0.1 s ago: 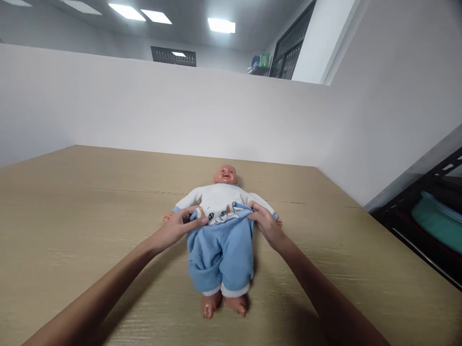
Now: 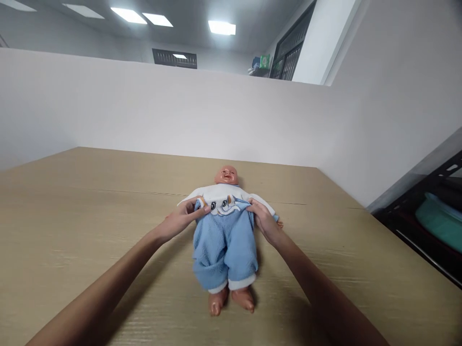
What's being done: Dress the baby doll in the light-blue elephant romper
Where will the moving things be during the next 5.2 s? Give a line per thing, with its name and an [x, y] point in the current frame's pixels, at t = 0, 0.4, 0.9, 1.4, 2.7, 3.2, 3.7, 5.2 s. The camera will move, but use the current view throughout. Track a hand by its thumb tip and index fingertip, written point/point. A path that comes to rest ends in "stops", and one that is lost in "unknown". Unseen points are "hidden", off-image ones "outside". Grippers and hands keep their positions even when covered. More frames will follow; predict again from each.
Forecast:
baby doll in white top: [225, 213] [224, 216] [222, 217] [221, 218] [220, 222] [220, 221] stops
light-blue elephant romper: [225, 240] [224, 246] [222, 244] [220, 241] [217, 245] [219, 239] [219, 237] [218, 234]
right hand: [246, 209]/[248, 210] [245, 217]/[244, 222] [240, 211]/[242, 215] [243, 212]/[242, 217] [247, 208]/[241, 205] [246, 206]/[248, 212] [247, 213]/[243, 213] [247, 211]/[244, 204]

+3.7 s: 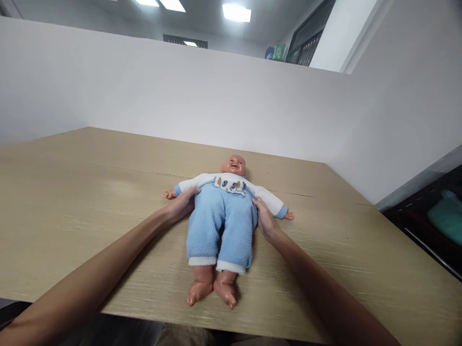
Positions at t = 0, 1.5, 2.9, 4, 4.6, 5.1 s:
light-blue elephant romper: [222, 219] [222, 216] [227, 224] [226, 228] stops
right hand: [252, 198]/[248, 198] [253, 196]/[249, 190] [242, 162]/[243, 162] [220, 177]/[208, 169] [211, 179]/[208, 177] [212, 181]/[216, 181]

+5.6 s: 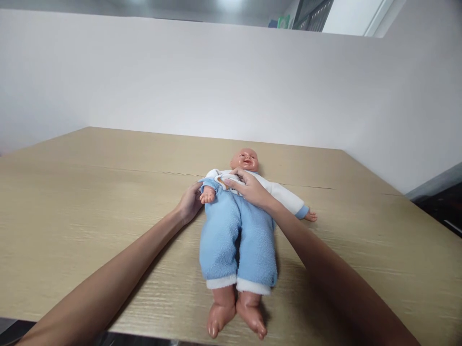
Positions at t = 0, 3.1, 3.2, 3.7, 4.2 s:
right hand: [226, 180]/[227, 181] [239, 175]/[243, 176] [240, 175]/[244, 176] [272, 195]/[278, 184] [295, 213]/[298, 200]

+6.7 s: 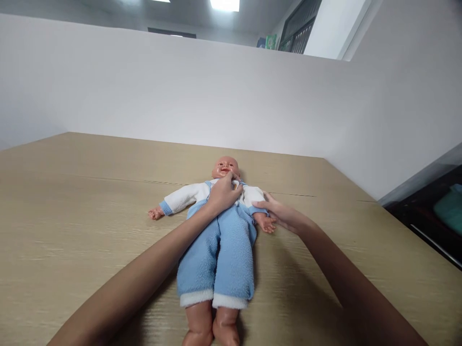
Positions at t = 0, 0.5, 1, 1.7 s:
left hand: [240, 185]/[240, 181] [243, 185]/[241, 183] [214, 184]/[213, 183] [196, 196]/[192, 204]
right hand: [253, 201]/[253, 192] [278, 208]/[279, 201] [267, 210]/[267, 201] [254, 203]/[252, 209]

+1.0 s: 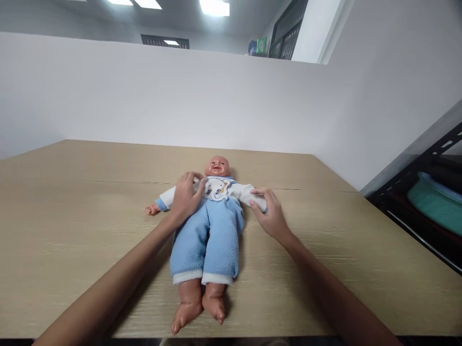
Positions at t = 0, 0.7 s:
left hand: [204, 181]/[203, 180] [188, 193]/[185, 200]
right hand: [253, 201]/[252, 194] [240, 197]/[240, 202]

